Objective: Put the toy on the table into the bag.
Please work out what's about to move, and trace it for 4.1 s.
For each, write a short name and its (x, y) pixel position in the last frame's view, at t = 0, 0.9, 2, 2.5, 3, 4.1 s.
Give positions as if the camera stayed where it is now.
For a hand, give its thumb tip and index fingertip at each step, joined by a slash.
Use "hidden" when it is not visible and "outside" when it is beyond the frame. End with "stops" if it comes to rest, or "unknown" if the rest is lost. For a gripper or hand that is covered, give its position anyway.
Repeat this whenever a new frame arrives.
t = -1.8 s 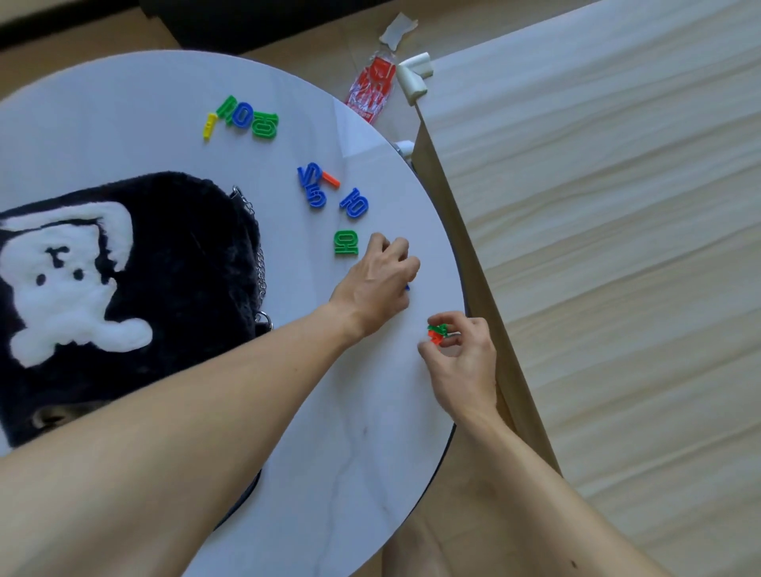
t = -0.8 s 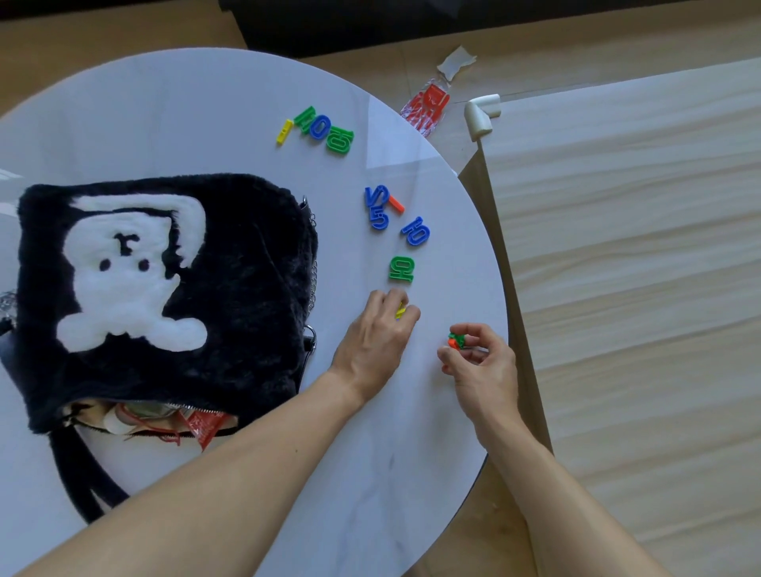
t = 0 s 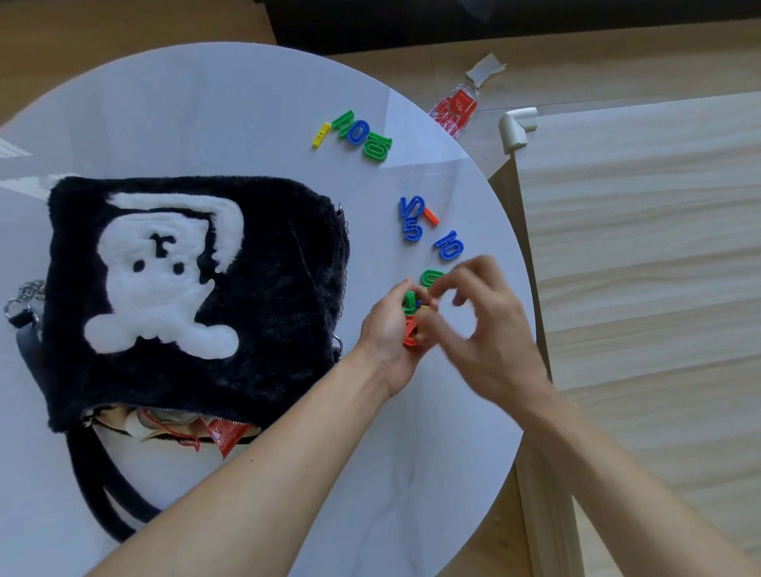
green and orange plastic numbers: (410, 318) (399, 320) (410, 347) (409, 342) (391, 345) hidden
yellow plastic number: hidden (404, 315) (414, 338) hidden hidden hidden
green plastic number 10: (430, 278) (449, 283) (481, 306) hidden hidden hidden
blue plastic number 10: (448, 246) (455, 272) (473, 319) (410, 304) (397, 313) hidden
bunch of blue and orange plastic numbers: (415, 218) (415, 218) (415, 218) (415, 218) (417, 224) (345, 269)
left hand: (413, 282)/(430, 295) (393, 282)/(412, 294) (410, 308)/(425, 319) (406, 274)/(434, 296) (397, 276)/(399, 308) (339, 234)/(392, 248)
right hand: (424, 308)/(436, 296) (439, 285)/(440, 277) (471, 323)/(472, 297) (400, 318)/(409, 300) (421, 246)/(400, 205) (355, 270)/(342, 251)

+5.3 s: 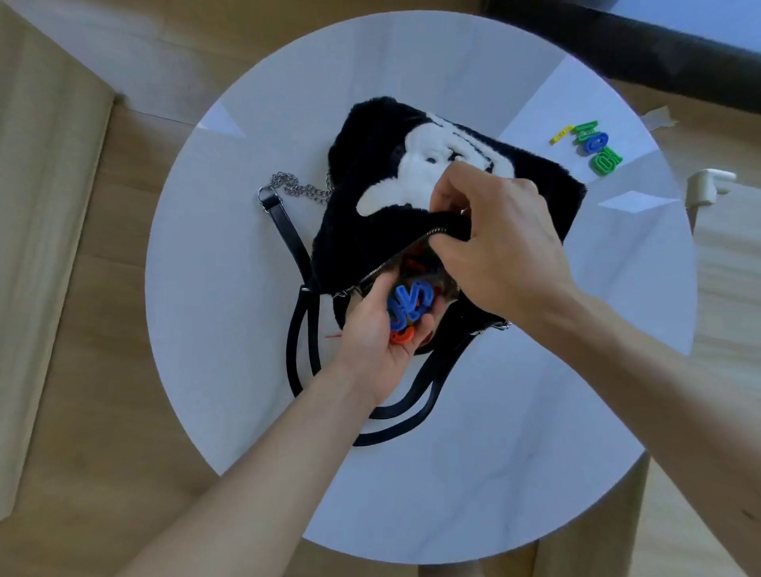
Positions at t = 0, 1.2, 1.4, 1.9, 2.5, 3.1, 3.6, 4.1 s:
black furry bag with white bear: (434, 202) (446, 247) (446, 247) (446, 247) (446, 247) (446, 247) (434, 213) (442, 215)
bunch of green, blue and yellow plastic numbers: (592, 144) (592, 144) (592, 144) (601, 140) (671, 110) (436, 235) (392, 349) hidden
left hand: (399, 268)/(428, 277) (537, 195)/(556, 210) (609, 138)/(609, 146) (590, 138)/(595, 121) (653, 103)/(666, 115) (431, 188)/(455, 216) (383, 326)/(413, 327) (392, 290)/(431, 266)
right hand: (448, 235)/(440, 214) (600, 175)/(621, 152) (594, 179)/(632, 136) (592, 144)/(596, 127) (690, 93)/(687, 81) (524, 204)/(530, 153) (466, 282)/(463, 261) (473, 308)/(476, 284)

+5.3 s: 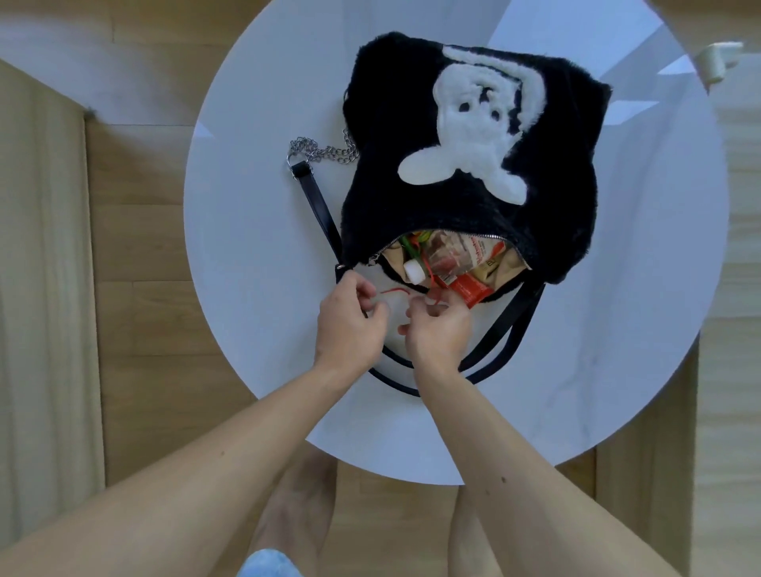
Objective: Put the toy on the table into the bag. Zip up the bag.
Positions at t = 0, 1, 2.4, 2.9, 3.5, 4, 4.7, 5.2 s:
red sauce packet: (467, 289) (465, 290) (442, 262) (442, 262) (442, 262) hidden hidden hidden
left hand: (379, 303)/(375, 296) (422, 257)/(429, 241) (340, 265)/(361, 249) (352, 247)/(344, 242) (341, 241)/(333, 249) (319, 231)/(312, 237) (458, 281)/(465, 254) (472, 259)/(492, 244)
right hand: (418, 294)/(423, 297) (465, 312)/(480, 284) (413, 321)/(408, 310) (360, 272)/(349, 267) (378, 257)/(379, 290) (477, 272)/(470, 305) (537, 298)/(572, 283) (553, 267)/(556, 262)

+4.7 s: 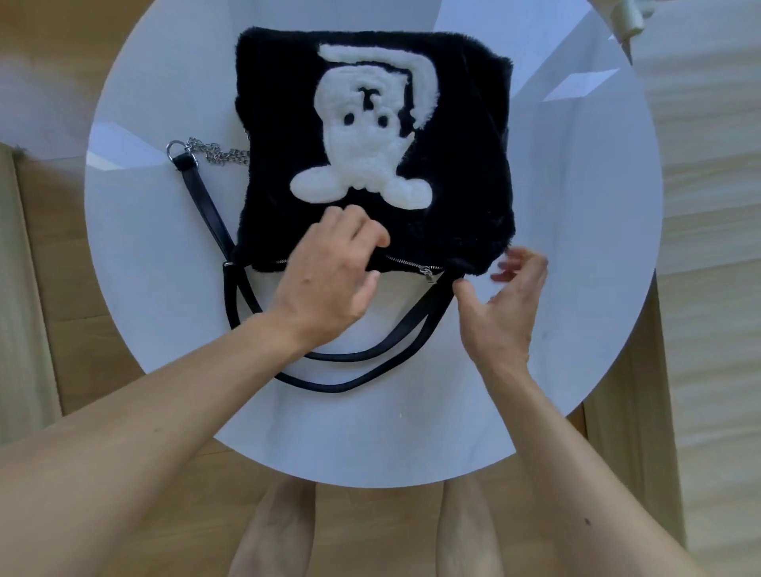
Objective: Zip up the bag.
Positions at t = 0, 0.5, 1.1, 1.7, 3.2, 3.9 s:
left hand: (373, 271)/(376, 241) (390, 246)/(409, 227) (396, 254)/(409, 229) (392, 257)/(411, 234) (339, 254)/(327, 138) (337, 156)/(325, 57)
right hand: (462, 277)/(495, 256) (474, 242)/(476, 237) (414, 271)/(406, 277) (440, 287)/(436, 306) (436, 209)/(467, 148) (397, 135)/(427, 74)

